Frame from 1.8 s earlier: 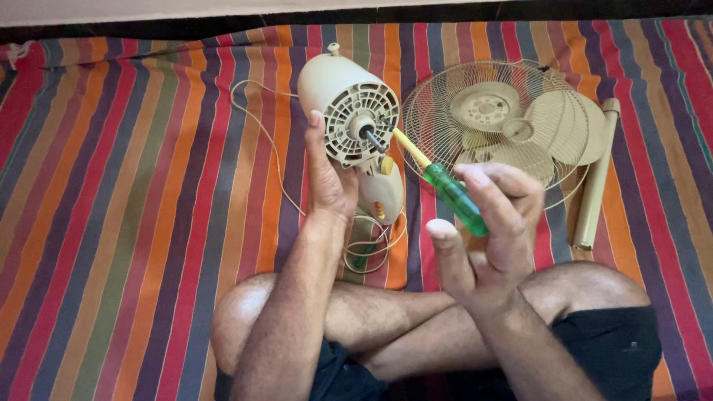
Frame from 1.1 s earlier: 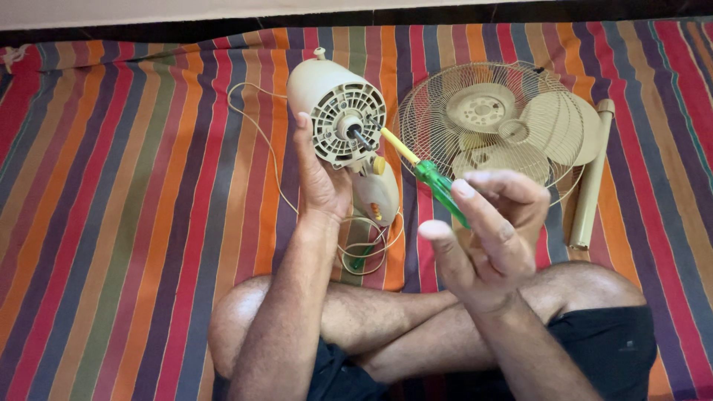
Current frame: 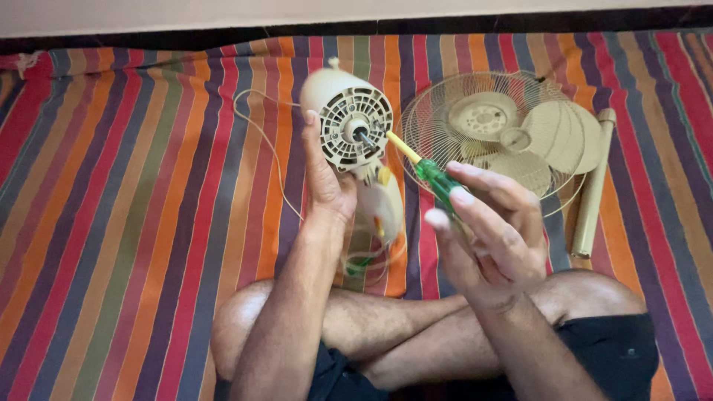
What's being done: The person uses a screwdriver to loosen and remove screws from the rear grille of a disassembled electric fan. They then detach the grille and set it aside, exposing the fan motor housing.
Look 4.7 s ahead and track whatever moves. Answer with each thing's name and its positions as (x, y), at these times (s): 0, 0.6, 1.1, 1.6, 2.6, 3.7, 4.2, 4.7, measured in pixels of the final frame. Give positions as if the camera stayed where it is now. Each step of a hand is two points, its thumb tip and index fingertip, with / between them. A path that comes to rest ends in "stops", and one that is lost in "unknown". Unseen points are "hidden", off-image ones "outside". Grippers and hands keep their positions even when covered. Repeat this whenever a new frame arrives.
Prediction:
green-handled screwdriver with yellow shaft: (429, 173) (383, 133) (386, 119) (387, 116) (366, 102) (366, 99) stops
cream fan motor housing with control column: (355, 149) (368, 183) (371, 182) (368, 183) stops
left hand: (304, 119)/(335, 106) (311, 144)/(356, 135) (339, 152)/(336, 134) (368, 142)/(373, 131) (369, 133)/(367, 126) (370, 130)/(369, 122) stops
right hand: (430, 213)/(457, 197) (385, 140)/(382, 114) (386, 120)/(387, 93) (390, 119)/(394, 93) (366, 91)/(363, 70) (370, 76)/(366, 62) (365, 83)/(356, 63) (365, 84)/(360, 64)

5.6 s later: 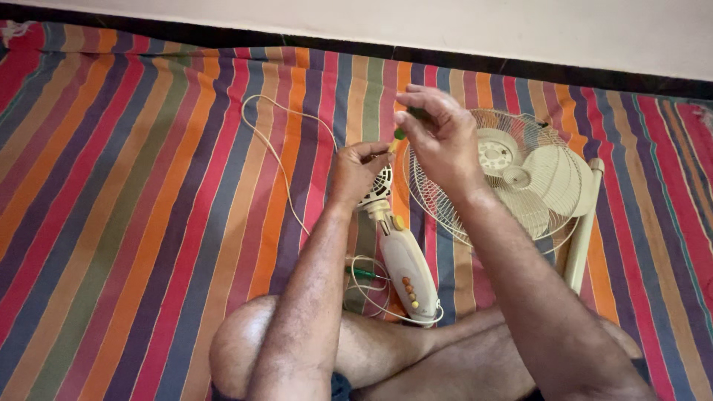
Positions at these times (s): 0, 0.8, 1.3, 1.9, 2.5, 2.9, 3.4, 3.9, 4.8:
green-handled screwdriver with yellow shaft: (400, 133) (400, 131) (396, 134) (399, 135) (396, 133) (399, 136) (408, 126) (410, 133) (410, 122)
left hand: (392, 157)/(388, 148) (392, 157)/(395, 149) (393, 156)/(397, 145) (396, 158)/(397, 149) (395, 158)/(393, 152) (391, 159)/(391, 150) (384, 169)/(383, 160) (375, 174)/(375, 160) (375, 174)/(371, 157)
right hand: (402, 116)/(401, 100) (404, 113)/(400, 91) (398, 118)/(394, 94) (404, 119)/(399, 95) (402, 122)/(392, 97) (401, 122)/(402, 94) (402, 133)/(399, 106) (418, 125)/(411, 103) (422, 111)/(413, 84)

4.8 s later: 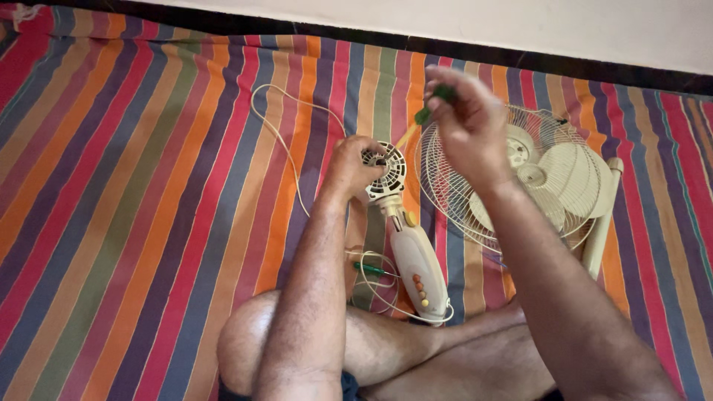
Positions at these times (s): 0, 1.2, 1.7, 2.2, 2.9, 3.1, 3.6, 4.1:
green-handled screwdriver with yellow shaft: (423, 115) (422, 110) (417, 113) (407, 114) (406, 117) (402, 114) (401, 112) (399, 99)
left hand: (384, 167)/(380, 150) (386, 175)/(385, 145) (383, 175)/(386, 147) (384, 174)/(385, 145) (374, 161)/(382, 146) (372, 161)/(381, 145) (378, 155)/(379, 147) (379, 154)/(379, 147)
right hand: (436, 103)/(428, 75) (433, 97)/(432, 71) (427, 98)/(429, 76) (414, 98)/(411, 73) (408, 99)/(407, 78) (405, 100)/(399, 78) (396, 99)/(392, 74) (394, 98)/(397, 67)

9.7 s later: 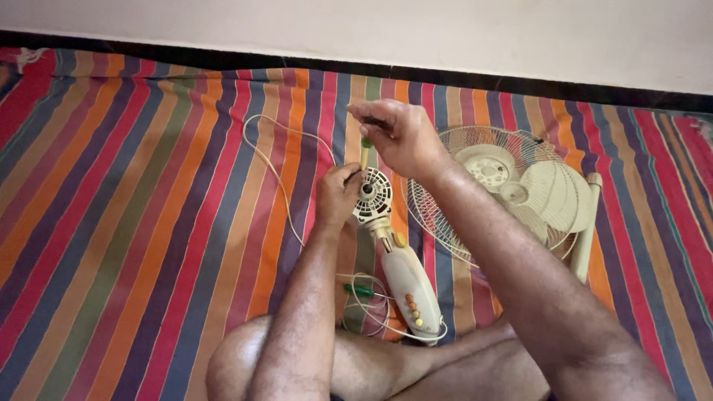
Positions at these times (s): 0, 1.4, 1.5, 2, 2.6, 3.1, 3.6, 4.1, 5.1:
green-handled screwdriver with yellow shaft: (367, 141) (372, 155) (375, 157) (401, 148) (416, 157) (416, 166) (417, 166) (403, 153) (403, 153)
left hand: (364, 173)/(360, 166) (358, 183)/(362, 169) (360, 187)/(362, 168) (358, 185)/(370, 170) (367, 176)/(371, 173) (361, 183)/(368, 183) (357, 178)/(357, 175) (363, 183)/(370, 174) (361, 199)/(373, 179)
right hand: (361, 127)/(353, 106) (371, 141)/(364, 122) (375, 141)/(369, 115) (401, 142)/(406, 142) (410, 158)/(417, 161) (417, 163)/(421, 165) (418, 153)/(425, 154) (395, 149)/(405, 117) (398, 153)/(397, 126)

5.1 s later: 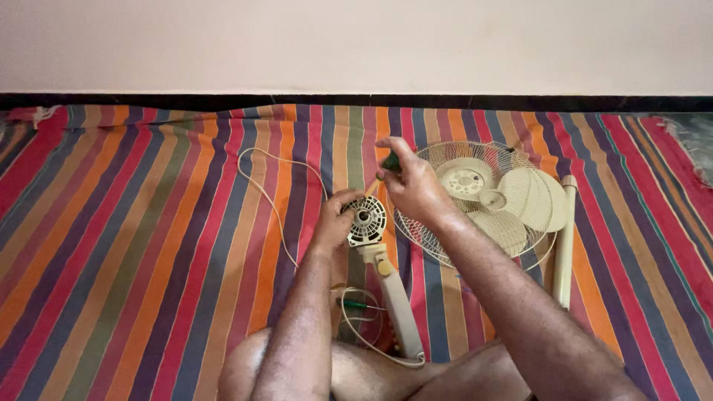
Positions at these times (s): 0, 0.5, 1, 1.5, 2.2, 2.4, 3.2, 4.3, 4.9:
green-handled screwdriver with yellow shaft: (385, 168) (382, 169) (364, 184) (371, 165) (369, 161) (376, 161) (362, 162) (378, 165) (371, 167)
left hand: (354, 212)/(364, 193) (360, 199)/(363, 193) (360, 197)/(362, 189) (360, 198)/(363, 194) (364, 195)/(371, 190) stops
right hand: (380, 168)/(378, 144) (379, 174)/(371, 141) (362, 164)/(369, 154) (368, 165)/(364, 147) (373, 168)/(366, 130) (362, 163)/(371, 131) (362, 159)/(364, 136) (367, 168)/(375, 143) (368, 163)/(364, 137)

